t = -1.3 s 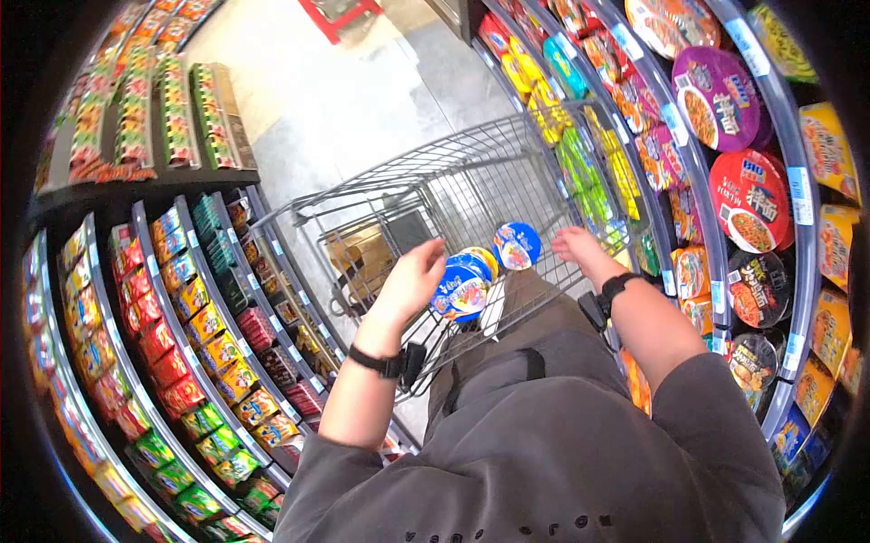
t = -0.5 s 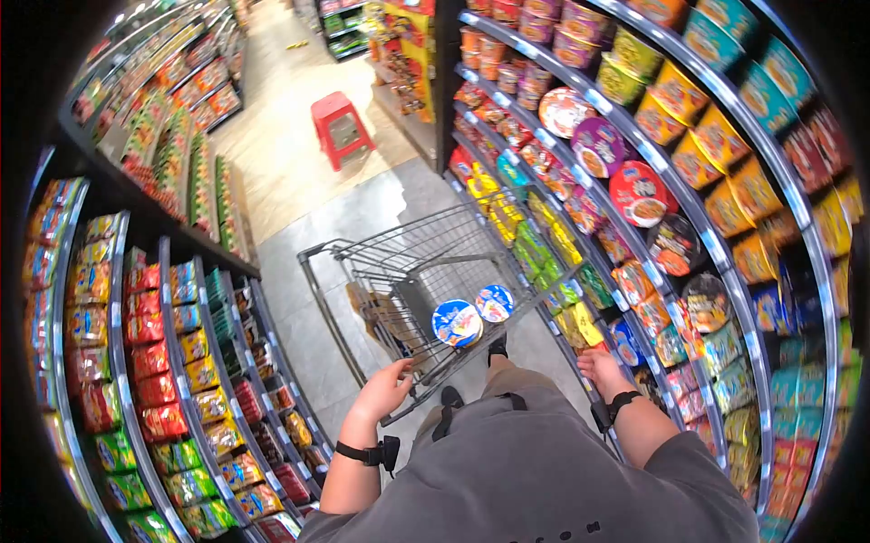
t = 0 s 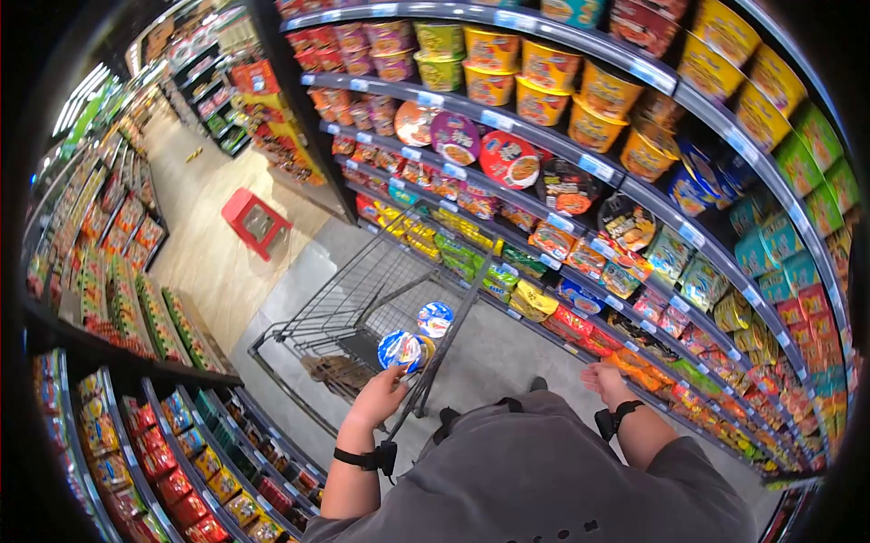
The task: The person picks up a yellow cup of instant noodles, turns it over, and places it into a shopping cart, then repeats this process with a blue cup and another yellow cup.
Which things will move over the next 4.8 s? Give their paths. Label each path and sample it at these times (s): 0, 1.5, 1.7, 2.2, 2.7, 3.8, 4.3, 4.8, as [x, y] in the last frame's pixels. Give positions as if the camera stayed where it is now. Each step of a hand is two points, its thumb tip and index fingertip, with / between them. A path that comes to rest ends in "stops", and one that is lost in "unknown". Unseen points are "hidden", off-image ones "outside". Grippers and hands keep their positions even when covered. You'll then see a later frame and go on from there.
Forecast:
blue noodle cup with blue and cream lid: [699, 176] [699, 176] [699, 176] [699, 176] [703, 187] [722, 308] [698, 319] [583, 329]
left hand: [407, 385]/[404, 369] [649, 284]/[650, 266] [665, 241]/[672, 224] [673, 199]/[684, 190] [675, 199]/[687, 189] [696, 327]/[706, 306] [669, 348]/[681, 309] [548, 379]/[540, 331]
right hand: [593, 368]/[587, 366] [701, 337]/[696, 330] [715, 302]/[710, 292] [735, 227]/[728, 211] [726, 225]/[720, 204] [740, 347]/[726, 319] [725, 351]/[705, 325] [646, 342]/[611, 317]

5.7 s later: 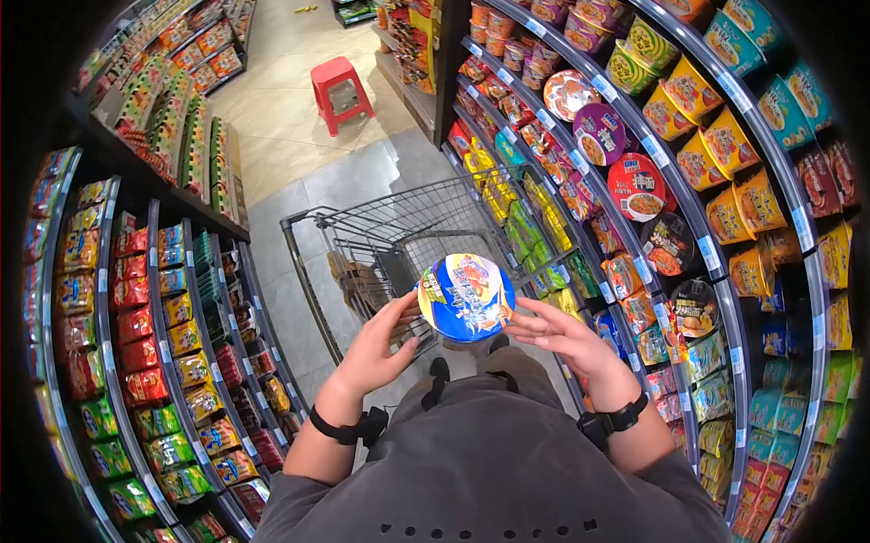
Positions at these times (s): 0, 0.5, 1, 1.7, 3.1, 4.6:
blue noodle cup with blue and cream lid: [466, 299] [484, 250] [492, 255] [482, 271] stops
left hand: [416, 341]/[417, 290] [445, 277]/[447, 242] [470, 254]/[466, 255] [468, 277]/[454, 280] [388, 343]/[386, 333] [615, 387]/[615, 369]
right hand: [539, 342]/[517, 299] [537, 275]/[521, 254] [515, 261]/[506, 263] [494, 277]/[494, 280] [567, 295]/[561, 295] [687, 450]/[686, 441]

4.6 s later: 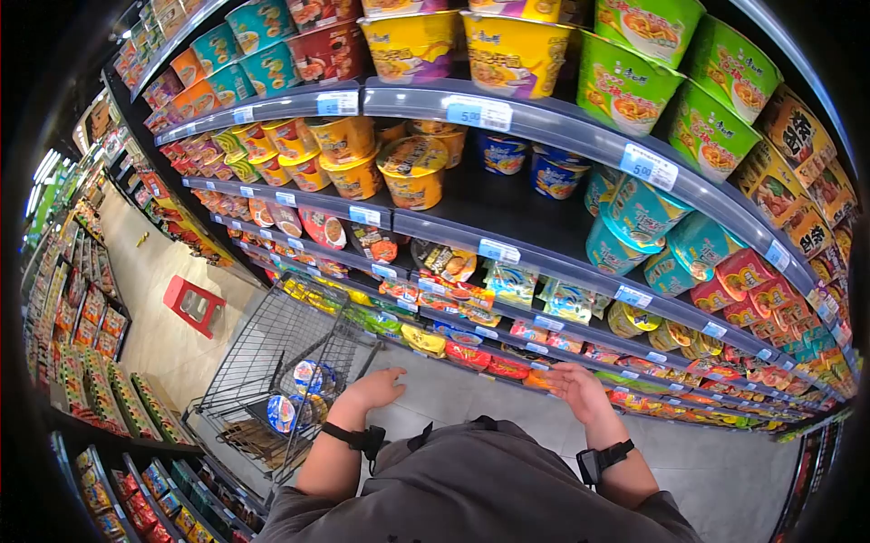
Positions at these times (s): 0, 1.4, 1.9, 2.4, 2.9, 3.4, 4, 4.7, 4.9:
yellow noodle cup with yellow and green lid: [413, 171] [413, 171] [415, 180] [448, 222] [450, 326] [383, 364] [227, 410] [221, 414] [225, 393]
left hand: [403, 388]/[403, 371] [377, 202]/[378, 169] [382, 208]/[382, 168] [397, 271]/[398, 226] [405, 378]/[408, 321] [343, 410]/[345, 360] [217, 451]/[202, 417] [217, 450]/[208, 423] [219, 426]/[206, 399]
right hand: [567, 373]/[556, 366] [476, 192]/[464, 175] [461, 197]/[457, 175] [510, 268]/[494, 233] [522, 368]/[495, 327] [454, 397]/[431, 359] [254, 423]/[250, 399] [223, 415]/[232, 404] [227, 392]/[236, 382]

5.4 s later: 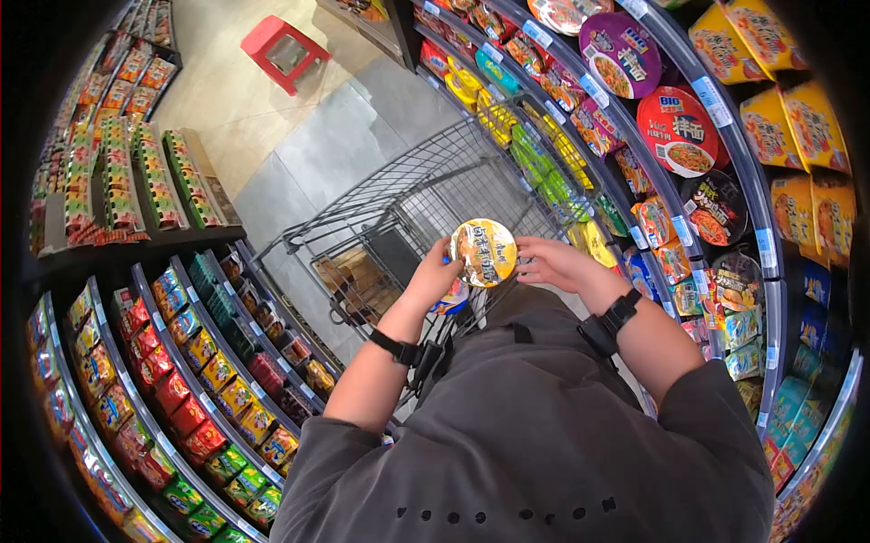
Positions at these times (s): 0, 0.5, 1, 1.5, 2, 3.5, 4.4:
yellow noodle cup with yellow and green lid: [483, 252] [489, 250] [488, 243] [490, 238] stops
blue shrimp noodle cup with blue lid: [451, 295] [451, 295] [451, 295] [452, 274] [446, 283] [534, 373] [730, 414]
left hand: [460, 264]/[450, 237] [472, 253]/[459, 242] [470, 252]/[460, 241] [438, 263]/[431, 246] [431, 301]/[414, 287] [501, 435]/[485, 345] [726, 445]/[757, 369]
right hand: [520, 252]/[506, 243] [512, 246]/[505, 242] [510, 236]/[505, 229] [515, 233]/[510, 228] [464, 302]/[461, 299] [598, 436]/[589, 436] [739, 458]/[738, 451]

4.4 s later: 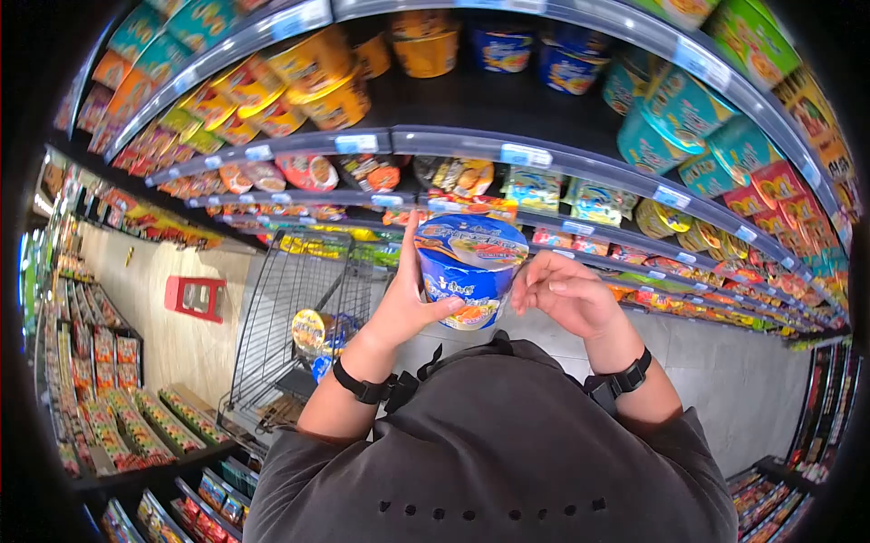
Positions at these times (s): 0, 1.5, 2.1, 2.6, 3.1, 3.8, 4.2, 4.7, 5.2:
blue shrimp noodle cup with blue lid: [469, 267] [578, 126] [580, 113] stops
left hand: [466, 302]/[410, 209] [562, 128]/[559, 101] [560, 140]/[538, 63] [493, 211]/[471, 146] [408, 279]/[373, 224] [255, 442]/[226, 425] [260, 476]/[237, 463] [262, 449]/[243, 433] [271, 377]/[264, 365]
right hand: [556, 284]/[533, 283] [647, 159]/[632, 117] [671, 212]/[648, 175] [646, 269]/[624, 245] [593, 285]/[568, 266] [326, 402]/[317, 389] [278, 445]/[273, 435] [287, 399]/[284, 397] [295, 307]/[296, 314]

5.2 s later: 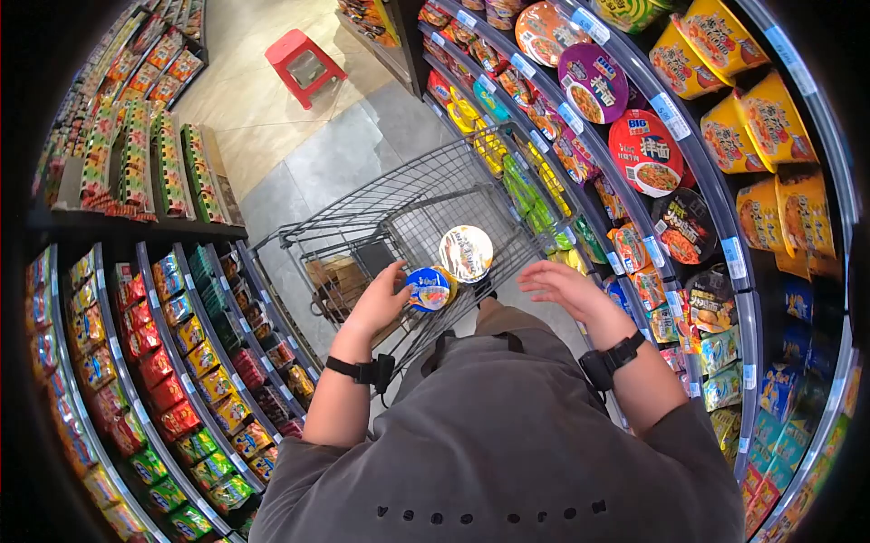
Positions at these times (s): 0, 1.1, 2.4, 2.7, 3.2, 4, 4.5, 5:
yellow noodle cup with yellow and green lid: [466, 252] [471, 259] [467, 397] [540, 419] [661, 448] [715, 422] [777, 349] [780, 310]
left hand: [409, 289]/[404, 262] [450, 271]/[446, 250] [444, 446]/[448, 359] [510, 462]/[541, 370] [639, 485]/[683, 404] [694, 458]/[735, 407] [757, 384]/[779, 322] [777, 321]/[794, 279]
right hand: [537, 273]/[524, 273] [500, 261]/[490, 263] [509, 456]/[498, 451] [574, 504]/[564, 486] [663, 504]/[668, 474] [702, 481]/[717, 439] [758, 438]/[773, 387] [780, 379]/[793, 337]

